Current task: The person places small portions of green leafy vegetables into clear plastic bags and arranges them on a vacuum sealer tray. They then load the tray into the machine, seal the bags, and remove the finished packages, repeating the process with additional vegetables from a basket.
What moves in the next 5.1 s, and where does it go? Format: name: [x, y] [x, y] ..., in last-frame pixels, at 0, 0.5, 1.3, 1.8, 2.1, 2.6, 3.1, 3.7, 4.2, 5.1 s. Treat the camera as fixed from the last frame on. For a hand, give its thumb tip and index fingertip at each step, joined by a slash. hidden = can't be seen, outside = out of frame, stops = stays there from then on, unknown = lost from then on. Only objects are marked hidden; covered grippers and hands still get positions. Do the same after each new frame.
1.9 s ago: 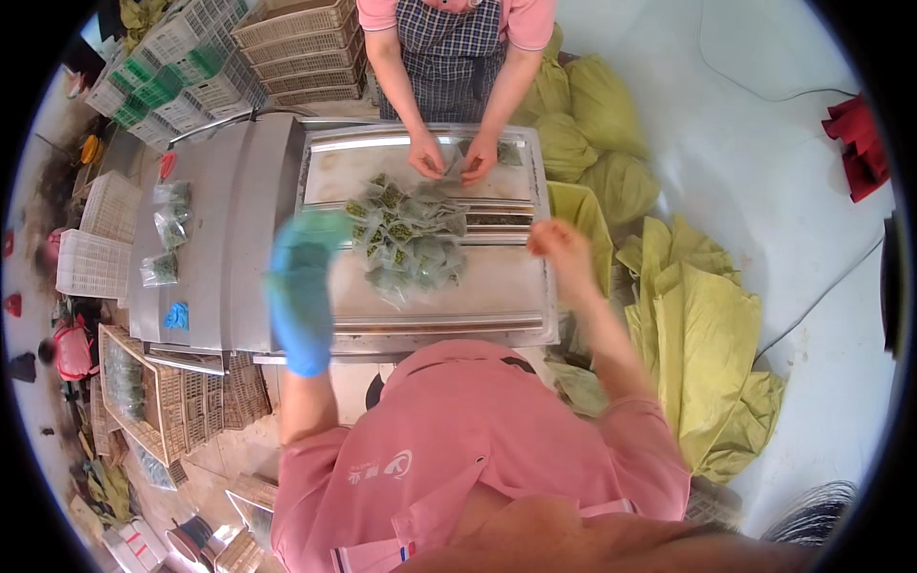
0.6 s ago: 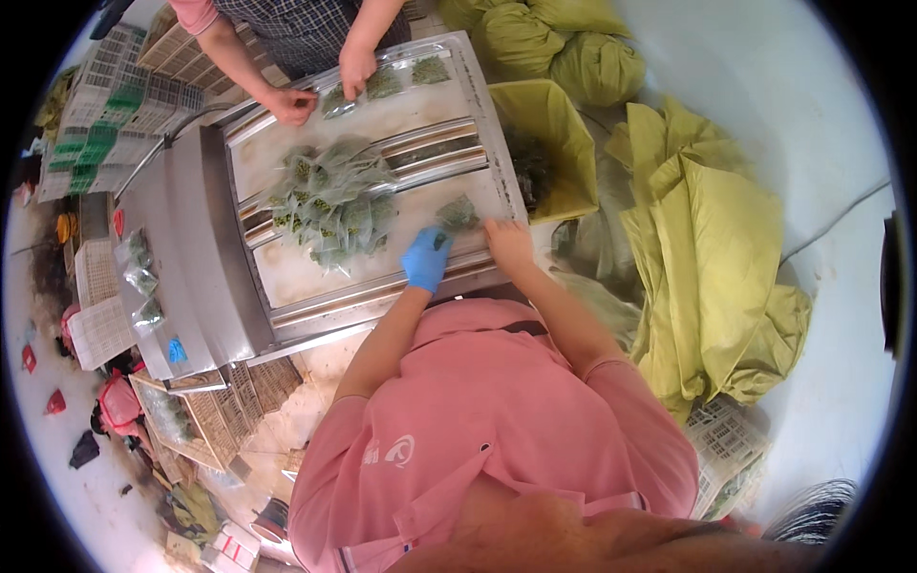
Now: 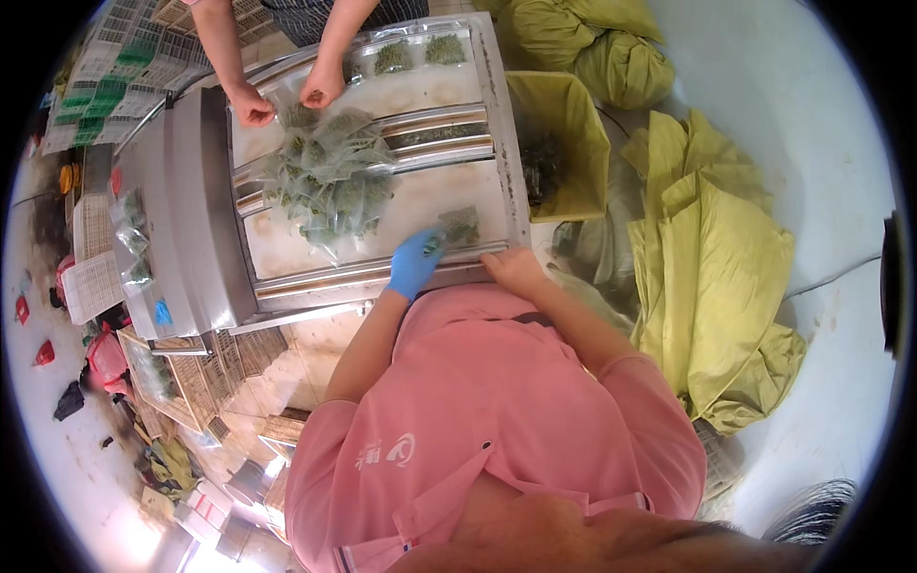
small clear bag of greens: hidden hidden hidden [375, 198] [422, 203] [416, 208] [424, 229] [433, 226] stops
small clear bag of greens: hidden hidden hidden hidden hidden hidden hidden [368, 227] [385, 223] [381, 240]
left hand: [442, 247]/[437, 233] [454, 245]/[450, 230] [380, 308]/[379, 303] [345, 349]/[330, 347] [397, 263]/[394, 252] [400, 223]/[394, 206] [402, 246]/[397, 232] [367, 273]/[366, 262] [366, 237]/[364, 227] [311, 258]/[309, 254]
right hand: [489, 271]/[486, 260] [511, 272]/[503, 259] [473, 206]/[478, 209] [390, 196]/[393, 203] [448, 213]/[450, 216] [443, 238]/[455, 234] [455, 264]/[458, 262] [390, 231]/[391, 235] [405, 238]/[413, 236] [384, 274]/[387, 267]

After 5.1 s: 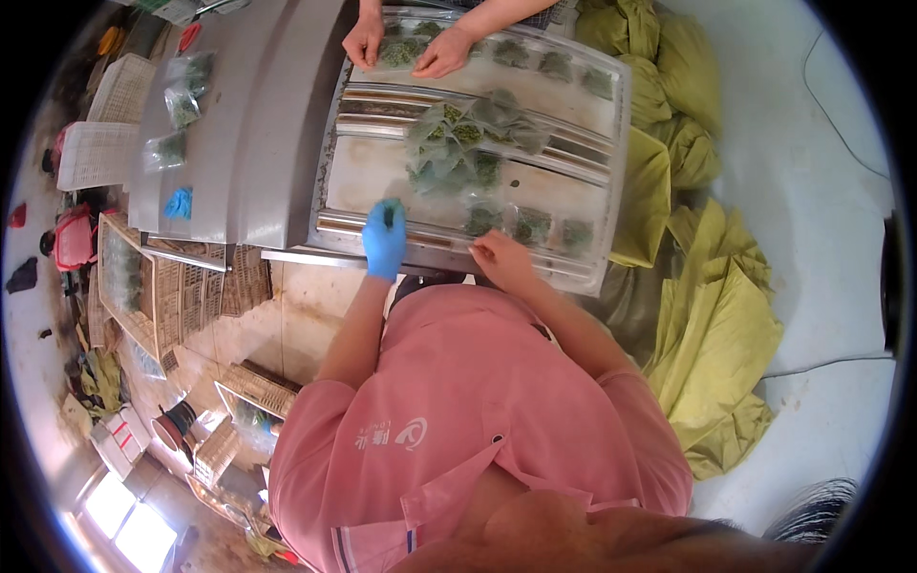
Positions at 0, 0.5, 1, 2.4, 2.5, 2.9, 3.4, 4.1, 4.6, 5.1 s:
small clear bag of greens: hidden hidden hidden hidden hidden hidden hidden hidden [442, 209] [390, 187]
left hand: [401, 207]/[399, 202] [410, 208]/[413, 197] [412, 203]/[413, 192] [405, 217]/[409, 204] [397, 211]/[392, 200] [413, 275]/[417, 251] [408, 264]/[409, 245] [411, 227]/[402, 224] [417, 215]/[427, 206] [372, 194]/[368, 178]
right hand: [477, 251]/[479, 245] [448, 206]/[447, 210] [451, 200]/[457, 217] [454, 252]/[453, 246] [450, 254]/[451, 247] [441, 244]/[443, 240] [440, 242]/[442, 237] [458, 250]/[461, 251] [458, 240]/[458, 246] [415, 218]/[424, 208]

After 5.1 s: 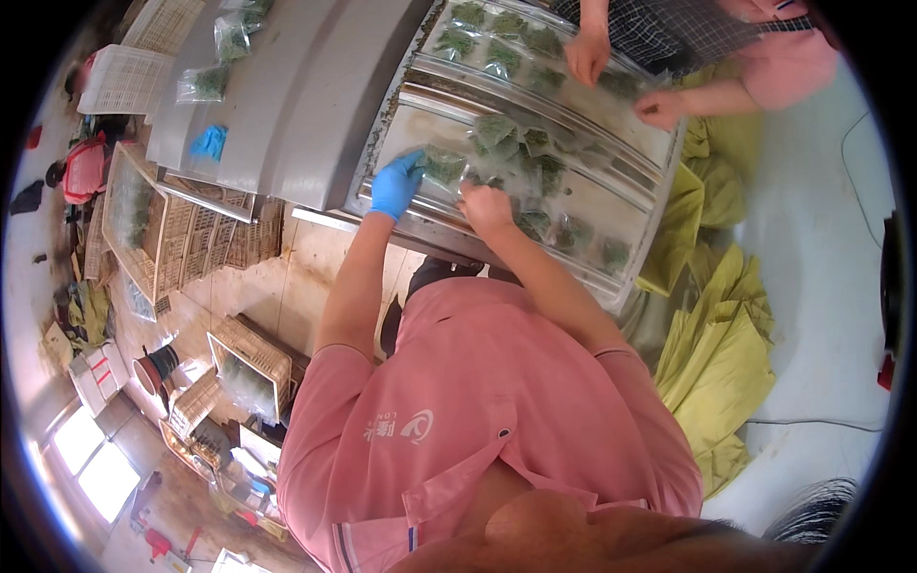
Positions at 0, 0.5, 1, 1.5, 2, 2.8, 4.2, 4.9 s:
small clear bag of greens: hidden hidden [462, 145] [397, 151] [392, 168] [390, 153] stops
small clear bag of greens: hidden hidden hidden [493, 145] [491, 145] [481, 144] [423, 141] [422, 132]
left hand: [421, 171]/[420, 154] [435, 149]/[428, 137] [434, 150]/[443, 143] [391, 157]/[388, 138] [373, 168]/[377, 156] [395, 212]/[401, 200] [401, 117]/[398, 118] [402, 110]/[397, 109]
right hand: [460, 204]/[471, 197] [443, 228]/[447, 223] [470, 182]/[462, 188] [422, 194]/[433, 180] [479, 179]/[485, 166] [487, 133]/[494, 132] [480, 126]/[478, 122] [476, 123]/[475, 119]

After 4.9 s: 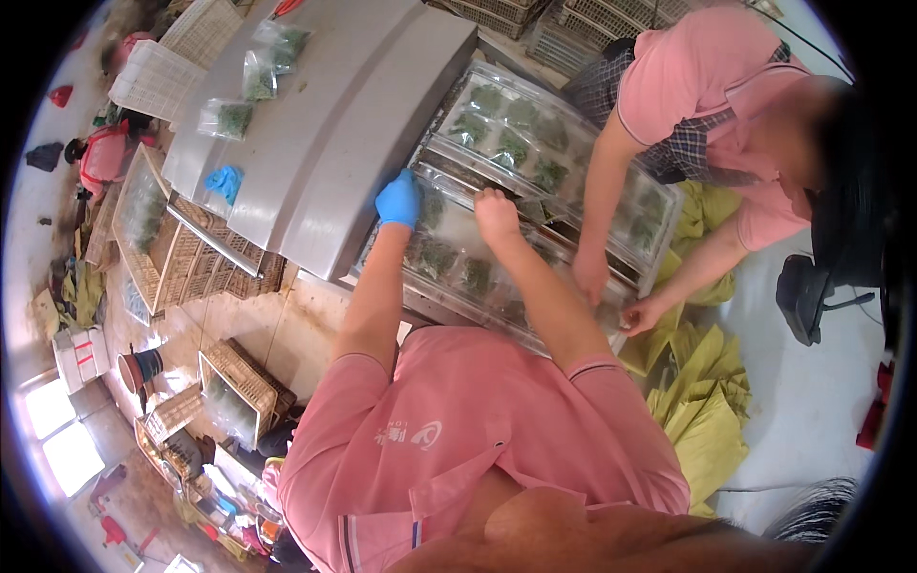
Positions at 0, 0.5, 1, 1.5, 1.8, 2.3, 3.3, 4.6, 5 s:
small clear bag of greens: hidden hidden [519, 201] [465, 241] [459, 231] [472, 225] stops
small clear bag of greens: [226, 119] [226, 119] [226, 119] [226, 119] [226, 119] [226, 119] [226, 119] [242, 117] [489, 247]
left hand: [415, 185]/[411, 182] [417, 180]/[409, 174] [509, 195]/[511, 187] [450, 218]/[444, 215] [451, 203]/[448, 202] [471, 228]/[466, 217] [497, 234]/[496, 231] [237, 134]/[240, 128] [466, 244]/[473, 242]
right hand: [482, 206]/[482, 202] [477, 210]/[468, 190] [520, 255]/[523, 243] [489, 235]/[494, 227] [497, 250]/[505, 242] [532, 263]/[538, 258] [536, 254]/[541, 252] [541, 279]/[545, 278] [521, 251]/[519, 238]

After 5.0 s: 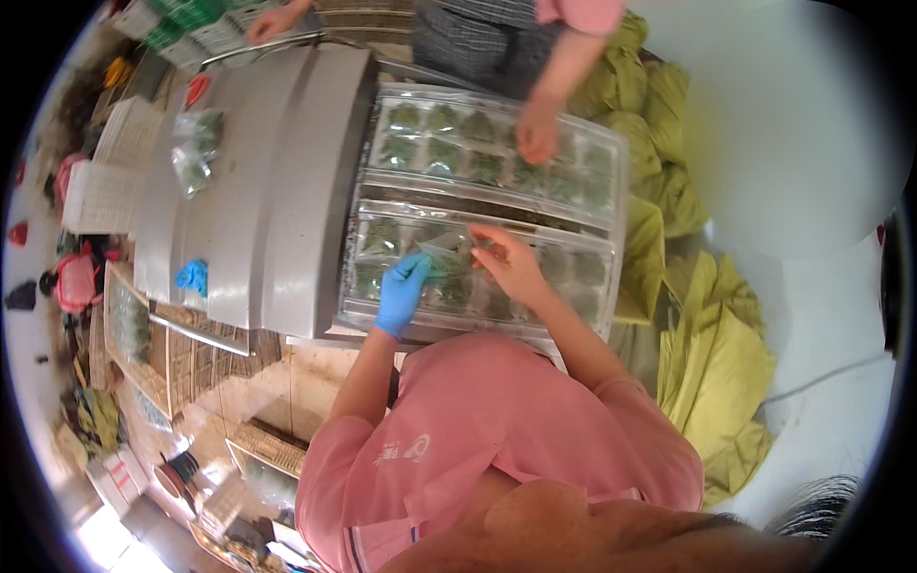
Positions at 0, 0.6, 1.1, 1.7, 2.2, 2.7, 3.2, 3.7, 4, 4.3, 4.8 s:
small clear bag of greens: [447, 258] [521, 271] [510, 261] [518, 258] [518, 258] [518, 258] [518, 258] hidden hidden hidden hidden
steel vacuum sealer lid: [251, 193] [251, 193] [251, 193] [251, 193] [251, 193] [251, 193] [278, 181] [398, 207] [490, 219] [496, 212] [483, 213]
left hand: [427, 261]/[433, 257] [499, 252]/[493, 245] [486, 238]/[480, 236] [492, 235]/[484, 228] [516, 298]/[510, 279] [199, 339]/[184, 316] [178, 326]/[173, 337] [264, 375]/[256, 386] [396, 383]/[389, 382] [452, 370]/[442, 362] [471, 386]/[467, 370]
right hand: [479, 251]/[474, 239] [544, 260]/[543, 247] [537, 258]/[542, 253] [582, 283]/[581, 264] [581, 281]/[575, 265] [512, 340]/[511, 335] [400, 433]/[406, 428] [541, 359]/[556, 339] [571, 379]/[590, 376] [557, 366]/[583, 354] [546, 357]/[565, 341]

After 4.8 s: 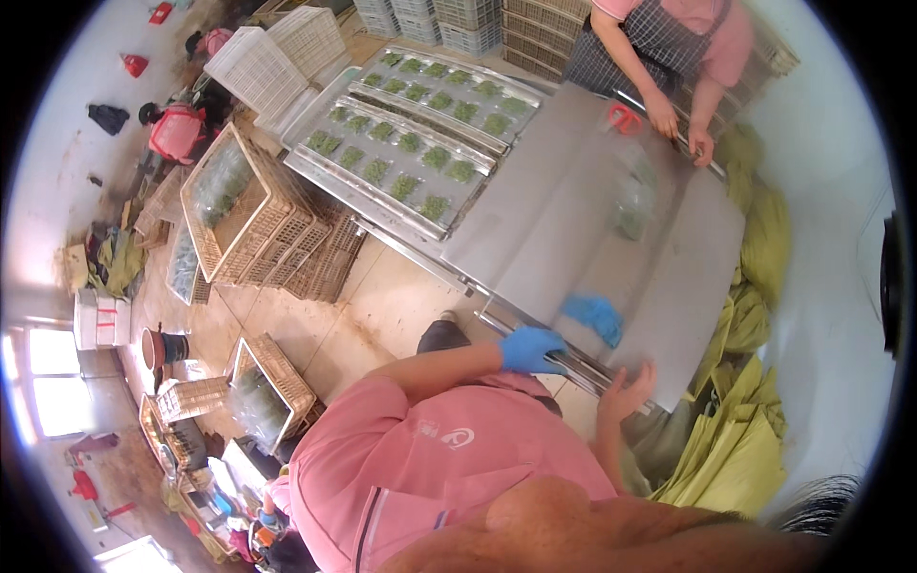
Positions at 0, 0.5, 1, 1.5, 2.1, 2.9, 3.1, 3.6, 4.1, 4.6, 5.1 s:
steel vacuum sealer lid: [609, 236] [595, 199] [595, 199] [595, 199] [595, 199] [595, 199] [595, 199] [595, 199] hidden hidden hidden
bunch of sealed packs of greens: [375, 172] [332, 155] [319, 143] [299, 126] [300, 112] hidden hidden hidden hidden hidden hidden
bunch of sealed packs of greens: [408, 142] [408, 142] [408, 142] [404, 146] [372, 133] [314, 132] [301, 126] [301, 126] hidden hidden hidden
left hand: [555, 366]/[555, 353] [444, 211]/[427, 183] [385, 179]/[370, 163] [324, 150]/[294, 135] [338, 119]/[338, 99] [296, 132]/[288, 127] [283, 132]/[280, 132] [249, 189]/[249, 190] [215, 201]/[198, 202] [224, 194]/[216, 188] [212, 205]/[210, 204]
right hand: [624, 368]/[645, 360] [490, 254]/[496, 241] [413, 214]/[414, 206] [452, 185]/[469, 171] [382, 157]/[416, 138] [305, 127]/[314, 105] [306, 125]/[308, 106] [300, 153]/[299, 150] [234, 173]/[227, 155] [233, 181]/[228, 170] [219, 182]/[217, 182]

